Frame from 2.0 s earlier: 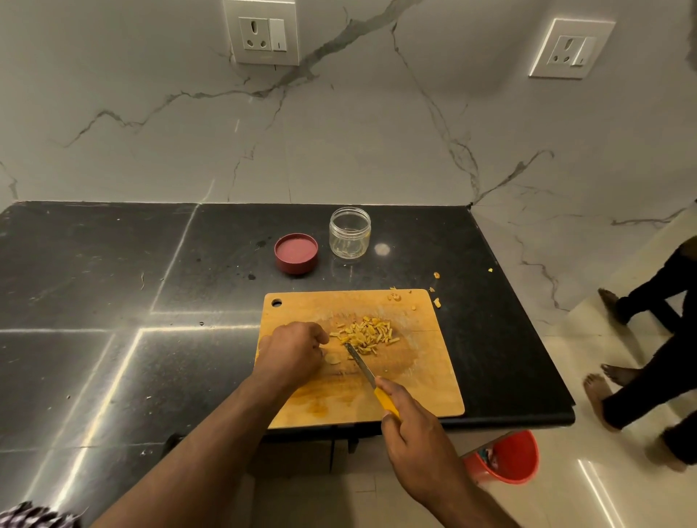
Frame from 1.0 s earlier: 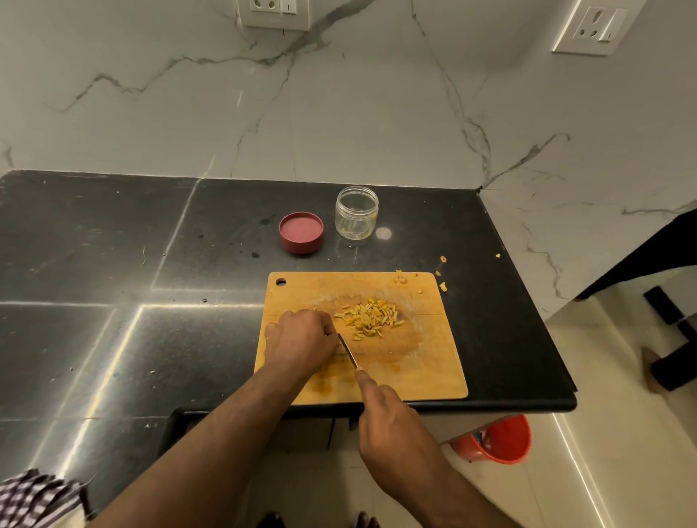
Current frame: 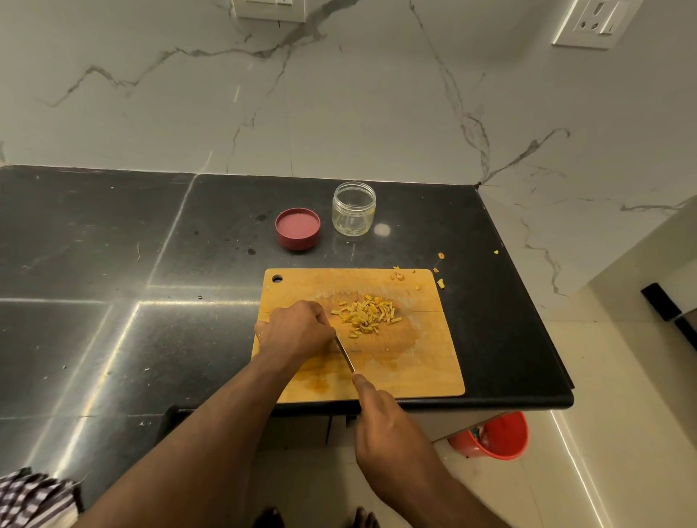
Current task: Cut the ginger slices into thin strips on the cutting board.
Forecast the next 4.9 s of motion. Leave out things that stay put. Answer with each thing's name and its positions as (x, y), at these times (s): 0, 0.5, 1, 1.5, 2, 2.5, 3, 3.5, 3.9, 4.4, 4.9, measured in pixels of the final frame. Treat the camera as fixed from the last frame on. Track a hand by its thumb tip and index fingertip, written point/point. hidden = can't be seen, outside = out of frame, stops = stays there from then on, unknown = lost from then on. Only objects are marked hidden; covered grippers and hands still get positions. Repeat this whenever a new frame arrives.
yellow-handled knife: (352, 369) (351, 359) (358, 377) (345, 357) (357, 368) (347, 367) (352, 375) (376, 367) (360, 364) (360, 363) (368, 361)
ginger slice: hidden hidden hidden hidden hidden hidden (300, 347) (300, 347) (300, 347) (296, 336) (328, 331)
left hand: (327, 324)/(324, 330) (321, 325)/(323, 329) (319, 324)/(322, 329) (322, 332)/(320, 325) (323, 331)/(318, 324) (320, 330)/(317, 324) (307, 319)/(318, 319) (283, 324)/(295, 323) (295, 336)/(299, 329) (305, 339)/(308, 336) (326, 322)/(330, 319)
right hand: (357, 405)/(352, 359) (356, 392)/(352, 348) (362, 414)/(354, 367) (350, 388)/(346, 347) (362, 404)/(357, 357) (354, 402)/(347, 359) (362, 410)/(352, 365) (386, 395)/(379, 354) (370, 392)/(360, 352) (370, 391)/(361, 352) (378, 391)/(369, 352)

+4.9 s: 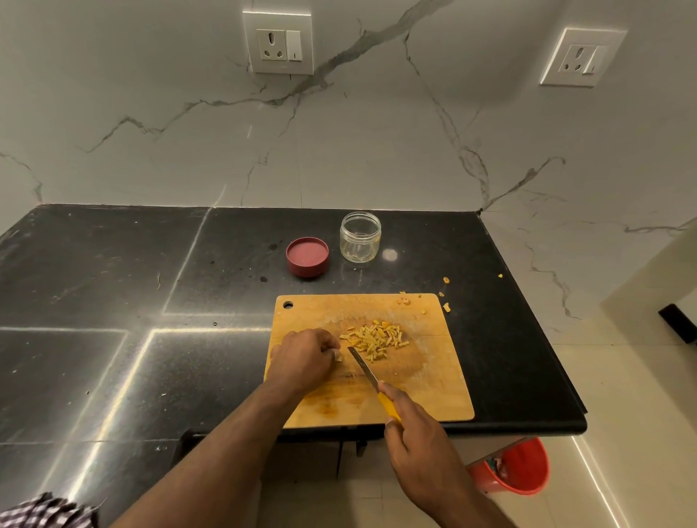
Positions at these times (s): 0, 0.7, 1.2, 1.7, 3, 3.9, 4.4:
yellow-handled knife: (376, 384) (364, 387) (355, 382) (364, 384) (349, 380) stops
left hand: (335, 347)/(339, 344) (336, 352)/(336, 343) (335, 352)/(335, 351) (333, 353)/(335, 352) (330, 353)/(331, 360) stops
right hand: (386, 414)/(377, 375) (370, 413)/(365, 370) (360, 414)/(354, 371) (368, 416)/(364, 371) (356, 414)/(351, 371) (358, 419)/(352, 376) (357, 413)/(354, 370)

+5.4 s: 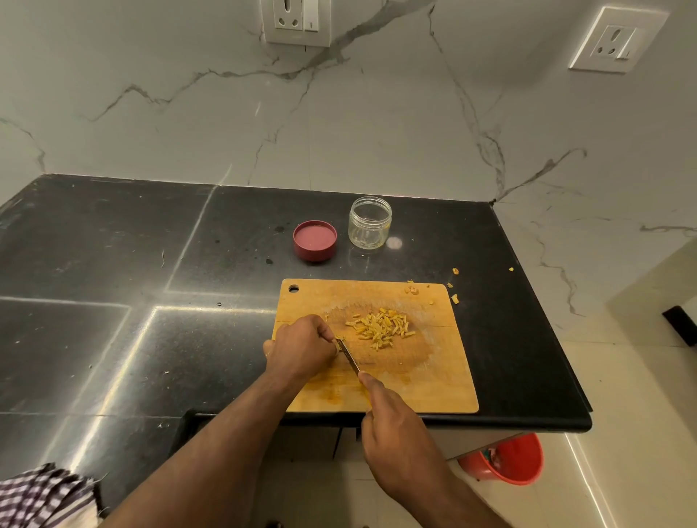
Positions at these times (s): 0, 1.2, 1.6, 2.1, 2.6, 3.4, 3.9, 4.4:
yellow-handled knife: (358, 372) (383, 366) (387, 363) (369, 372) (374, 375) (373, 376) (366, 377) (364, 370)
ginger slice: hidden (303, 348) (303, 348) (297, 345) (308, 332) (346, 349) stops
left hand: (330, 340)/(330, 339) (290, 334)/(309, 328) (283, 338)/(303, 337) (287, 340)/(301, 338) (303, 331)/(307, 329) (342, 343)/(343, 340) (343, 341)/(338, 347) (337, 341)/(340, 347)
right hand: (363, 402)/(359, 360) (386, 400)/(378, 359) (394, 394)/(386, 355) (379, 401)/(371, 361) (383, 403)/(376, 364) (380, 402)/(375, 362) (372, 409)/(367, 365) (368, 401)/(365, 358)

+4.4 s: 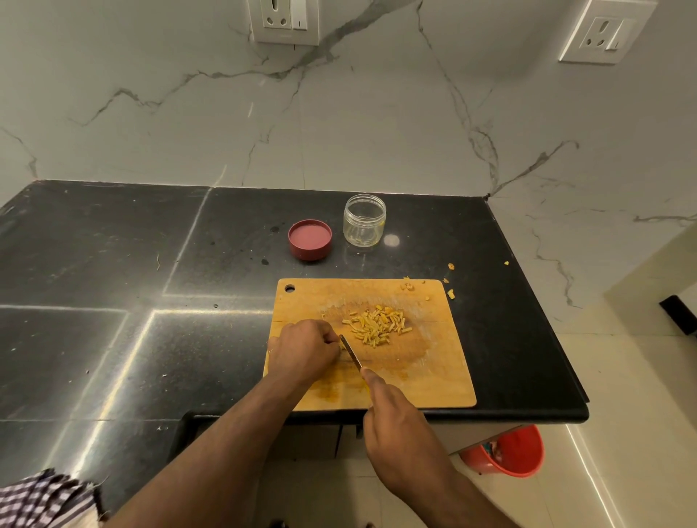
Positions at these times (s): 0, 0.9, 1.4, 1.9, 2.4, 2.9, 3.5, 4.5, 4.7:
yellow-handled knife: (360, 367) (356, 369) (363, 375) (359, 378) (361, 377) (396, 378) (369, 385) (383, 377) (382, 379)
ginger slice: (298, 369) (298, 369) (298, 369) (298, 369) (298, 369) (298, 369) (301, 365) (329, 349) (334, 346)
left hand: (334, 339)/(337, 345) (331, 339)/(335, 346) (333, 339)/(333, 345) (330, 338)/(330, 345) (315, 327)/(324, 326) (308, 332)/(317, 329) (300, 362)/(293, 361) (334, 342)/(337, 343) (332, 339)/(332, 331)
right hand: (365, 398)/(362, 355) (361, 398)/(358, 355) (367, 405)/(363, 360) (365, 407)/(360, 365) (372, 406)/(362, 366) (407, 408)/(393, 369) (382, 408)/(368, 372) (392, 402)/(381, 366) (391, 403)/(381, 366)

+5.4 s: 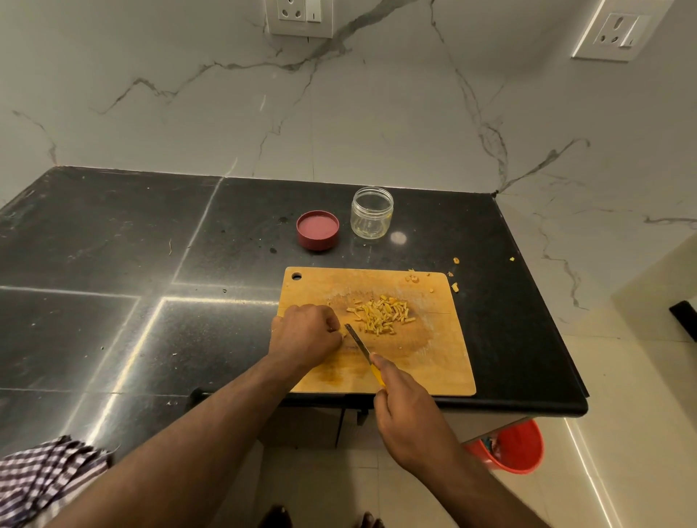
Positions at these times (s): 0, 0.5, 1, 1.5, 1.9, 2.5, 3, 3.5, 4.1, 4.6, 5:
yellow-handled knife: (370, 360) (360, 357) (363, 355) (366, 355) (359, 354) (360, 356) (367, 369) (360, 356) (373, 364) (356, 352) (366, 369)
right hand: (376, 381)/(370, 343) (366, 386)/(361, 345) (367, 383)/(363, 343) (371, 382)/(366, 342) (365, 380)/(361, 341) (365, 383)/(360, 344) (373, 395)/(367, 352) (366, 381)/(362, 342) (376, 397)/(370, 353) (363, 381)/(356, 342) (370, 395)/(365, 353)

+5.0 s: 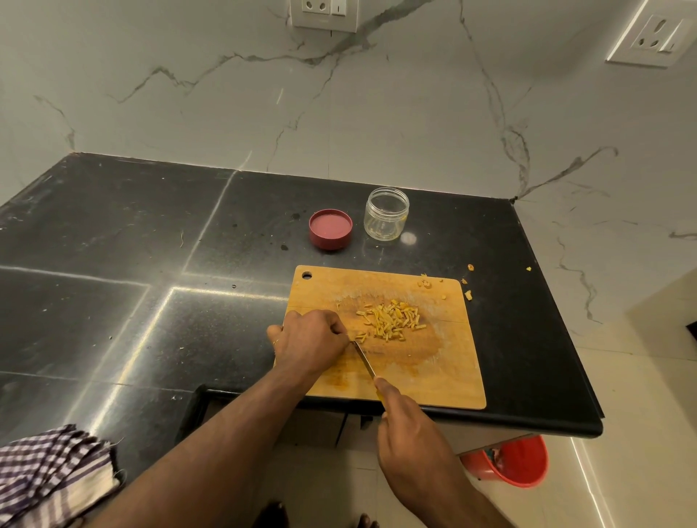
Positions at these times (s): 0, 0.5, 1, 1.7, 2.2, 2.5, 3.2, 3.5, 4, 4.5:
yellow-handled knife: (375, 377) (367, 362) (378, 363) (375, 379) (368, 369) (373, 371) (381, 372) (387, 372) (380, 373) (362, 372)
left hand: (345, 328)/(343, 334) (345, 327)/(342, 334) (344, 329)/(342, 336) (343, 328)/(342, 335) (351, 331)/(346, 325) (352, 334)/(342, 328) (314, 323)/(326, 321) (301, 326)/(316, 322) (302, 346)/(309, 338) (316, 344)/(307, 345)
right hand: (378, 404)/(375, 360) (372, 391)/(368, 349) (380, 394)/(378, 350) (380, 409)/(374, 365) (378, 406)/(368, 361) (381, 404)/(373, 361) (399, 399)/(389, 359) (399, 401)/(389, 362) (390, 401)/(382, 361) (374, 397)/(364, 358)

